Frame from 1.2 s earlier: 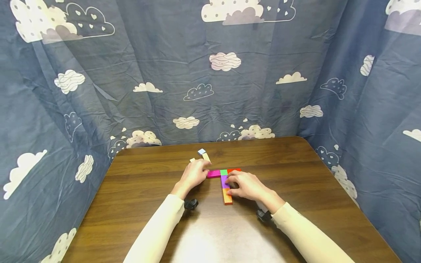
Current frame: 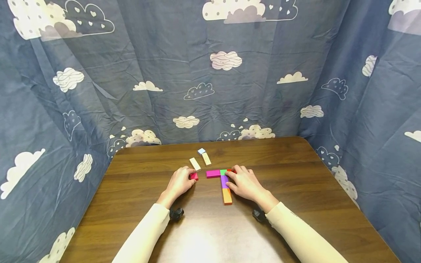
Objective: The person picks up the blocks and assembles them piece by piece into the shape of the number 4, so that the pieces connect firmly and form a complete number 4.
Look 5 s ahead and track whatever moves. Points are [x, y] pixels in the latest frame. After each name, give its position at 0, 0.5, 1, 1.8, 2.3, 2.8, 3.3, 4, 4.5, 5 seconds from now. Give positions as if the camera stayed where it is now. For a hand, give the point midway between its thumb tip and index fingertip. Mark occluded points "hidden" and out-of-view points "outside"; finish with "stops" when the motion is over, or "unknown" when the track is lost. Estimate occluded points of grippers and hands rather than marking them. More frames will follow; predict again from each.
small pink cube block: [195, 176] [194, 176] [194, 176] [196, 176] [200, 175] [202, 176] stops
left hand: [202, 175] [201, 176] [202, 176] [204, 175] [207, 174] [210, 175] stops

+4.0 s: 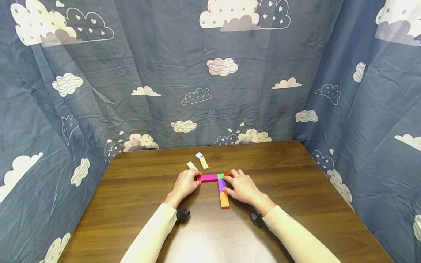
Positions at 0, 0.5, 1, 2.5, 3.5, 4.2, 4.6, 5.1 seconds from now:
right hand: [228, 183] [228, 183] [228, 183] [227, 184] [229, 178] [217, 158] [211, 158] [209, 162]

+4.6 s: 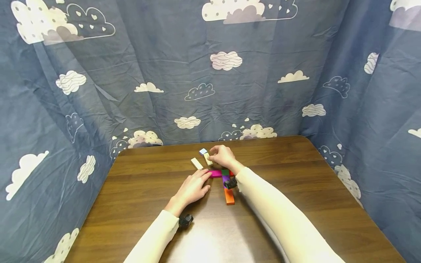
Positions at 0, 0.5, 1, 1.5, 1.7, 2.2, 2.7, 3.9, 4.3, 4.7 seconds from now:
pale yellow rectangular block: [208, 159] [208, 158] [207, 158] [208, 159] [209, 161] [209, 160] [212, 157] [226, 158] stops
right hand: [216, 154] [213, 158] [215, 161] [218, 162] [219, 161] [220, 158] [223, 155] [232, 151] [232, 154] [231, 155]

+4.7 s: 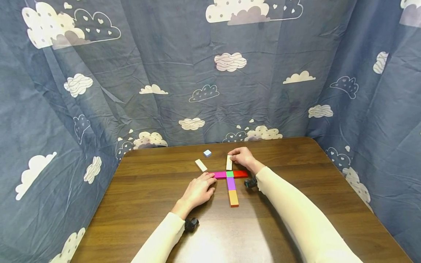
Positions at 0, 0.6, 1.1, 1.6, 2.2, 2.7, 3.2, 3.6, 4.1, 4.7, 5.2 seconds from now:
left hand: [222, 183] [222, 183] [222, 183] [221, 184] [221, 183] [219, 176] [209, 163] stops
right hand: [235, 156] [235, 159] [234, 159] [233, 159] [233, 159] [234, 158] [239, 159] [245, 166] [248, 170] stops

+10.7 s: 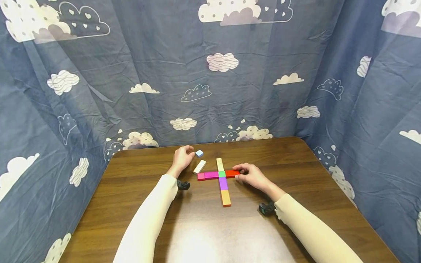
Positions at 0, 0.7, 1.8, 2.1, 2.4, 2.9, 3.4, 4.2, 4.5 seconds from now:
small light blue cube block: [199, 153] [200, 153] [198, 155] [197, 156] [198, 153] [205, 152] [207, 156] stops
left hand: [200, 151] [208, 151] [205, 155] [204, 157] [205, 152] [211, 151] [214, 156] stops

